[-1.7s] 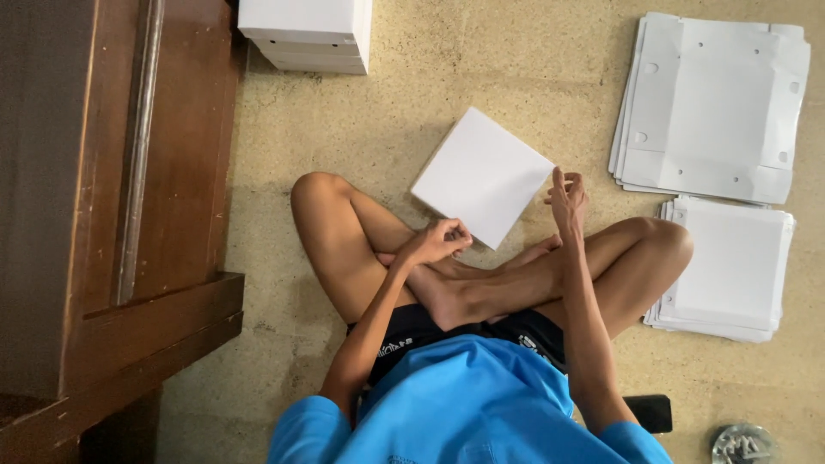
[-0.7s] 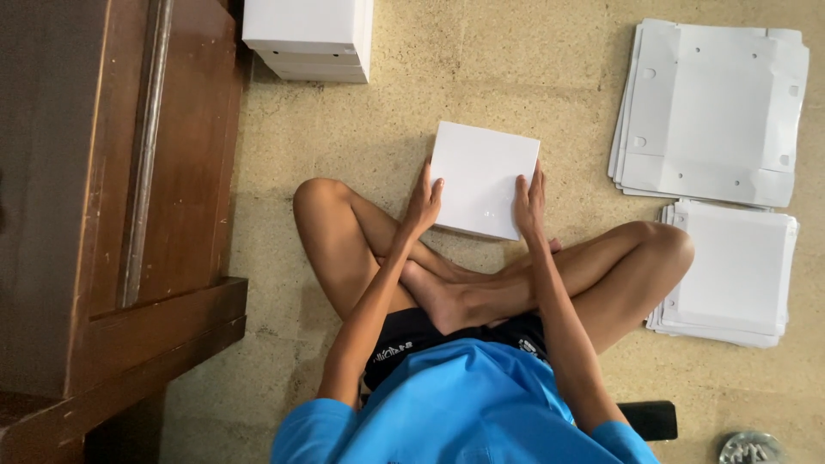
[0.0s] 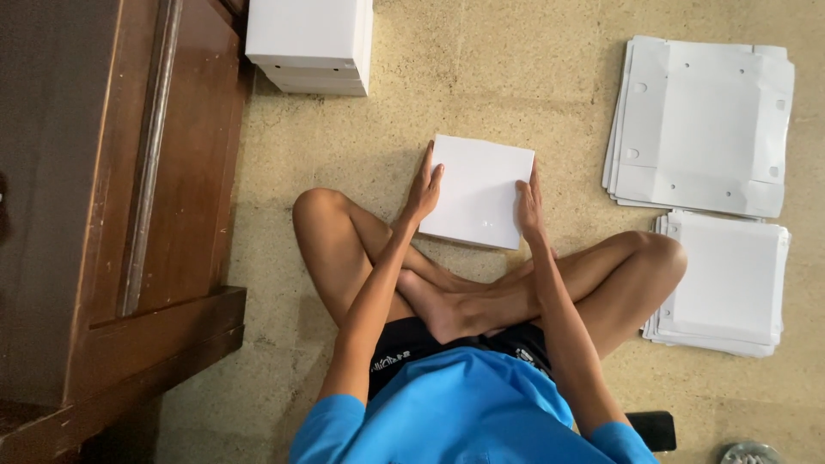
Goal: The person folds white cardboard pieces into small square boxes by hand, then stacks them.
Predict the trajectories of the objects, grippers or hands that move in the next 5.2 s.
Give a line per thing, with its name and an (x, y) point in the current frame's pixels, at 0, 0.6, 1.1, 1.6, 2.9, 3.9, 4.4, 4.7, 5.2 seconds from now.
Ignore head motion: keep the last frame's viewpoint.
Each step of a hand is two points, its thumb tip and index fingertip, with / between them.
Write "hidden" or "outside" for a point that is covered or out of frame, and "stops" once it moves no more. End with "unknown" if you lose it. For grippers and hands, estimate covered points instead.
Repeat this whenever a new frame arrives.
left hand: (444, 167)/(432, 142) (446, 182)/(429, 156) (443, 183)/(422, 162) (462, 211)/(439, 212) (449, 185)/(432, 162) (447, 187)/(430, 164) (448, 186)/(429, 164) (446, 186)/(428, 164) (453, 156)/(436, 118)
right hand: (522, 183)/(536, 159) (511, 196)/(535, 172) (513, 188)/(531, 162) (530, 175)/(572, 163) (505, 197)/(535, 172) (444, 202)/(451, 168) (471, 170)/(487, 135) (466, 161)/(480, 128) (521, 155)/(538, 129)

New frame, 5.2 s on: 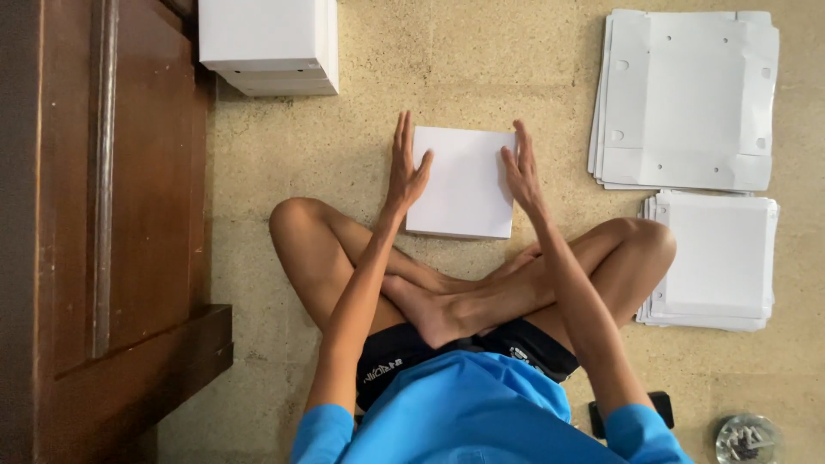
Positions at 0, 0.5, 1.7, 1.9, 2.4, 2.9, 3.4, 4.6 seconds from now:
left hand: (431, 153)/(410, 114) (435, 143)/(421, 110) (415, 176)/(397, 155) (414, 175)/(406, 156) (411, 186)/(399, 169) (480, 237)/(472, 237) (406, 168)/(392, 144) (414, 177)/(406, 155)
right hand: (502, 148)/(518, 118) (508, 146)/(521, 123) (515, 177)/(518, 156) (506, 181)/(512, 163) (498, 173)/(503, 153) (509, 183)/(542, 165) (501, 178)/(518, 155) (503, 193)/(510, 172)

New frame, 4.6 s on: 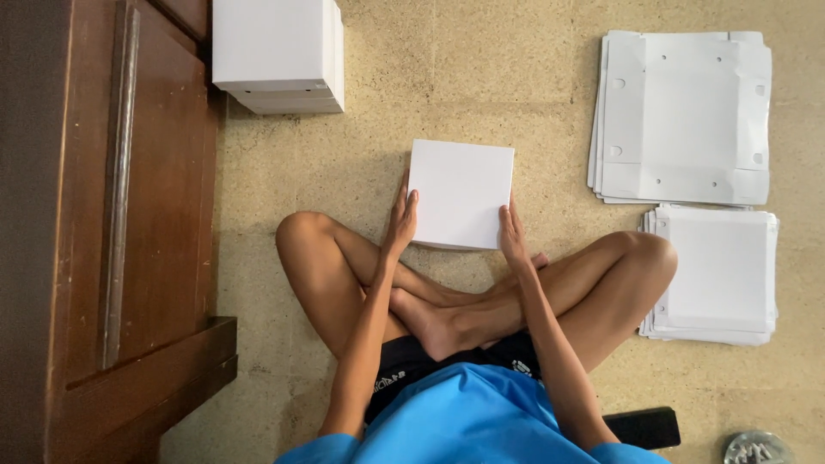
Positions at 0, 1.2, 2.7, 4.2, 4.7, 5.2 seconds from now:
white square cardboard box: (459, 195) (457, 194) (446, 187) outside outside outside
left hand: (416, 191)/(408, 170) (406, 202)/(385, 181) (395, 206)/(394, 189) (195, 46)/(201, 79) (169, 24)/(199, 66) (174, 54)/(203, 81)
right hand: (504, 206)/(510, 187) (511, 209)/(528, 189) (485, 223)/(500, 198) (279, 20)/(319, 18) (264, 7)/(307, 12) (274, 7)/(305, 19)

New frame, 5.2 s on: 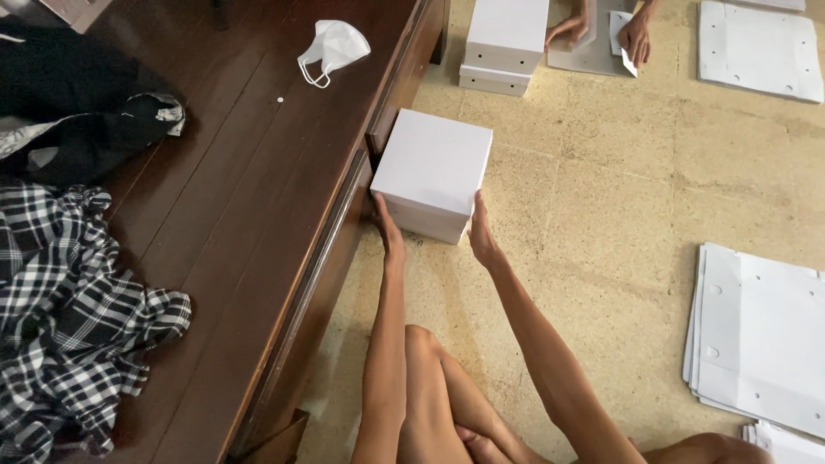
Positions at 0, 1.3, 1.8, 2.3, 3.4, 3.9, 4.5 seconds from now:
white square cardboard box: (433, 165) (392, 191) stops
flat die-cut cardboard sheet: (775, 339) (775, 339) (775, 339) (777, 362) (770, 349) (722, 306) (524, 335)
left hand: (378, 190)/(374, 204) (572, 381)/(585, 364) (677, 402)/(654, 351) (708, 437)/(723, 376) (685, 411)/(693, 363) (652, 404)/(628, 351) (506, 387)/(506, 391)
right hand: (478, 187)/(479, 188) (574, 390)/(571, 378) (711, 405)/(713, 390) (782, 425)/(823, 425) outside (775, 356)/(787, 328) (471, 418)/(467, 395)

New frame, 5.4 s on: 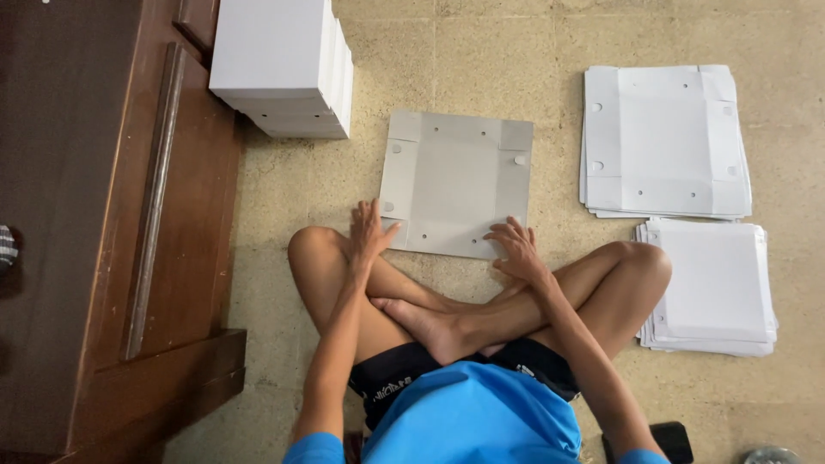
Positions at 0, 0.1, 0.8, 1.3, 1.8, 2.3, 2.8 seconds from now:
left hand: (398, 226)/(374, 201) (406, 227)/(376, 200) (393, 223)/(378, 210) (400, 231)/(385, 212) (412, 236)/(389, 209) (414, 245)/(403, 212) (425, 242)/(417, 242)
right hand: (495, 268)/(485, 238) (494, 266)/(486, 239) (514, 238)/(528, 219) (508, 244)/(530, 218) (510, 241)/(525, 223) (500, 246)/(507, 224) (511, 246)/(518, 249)

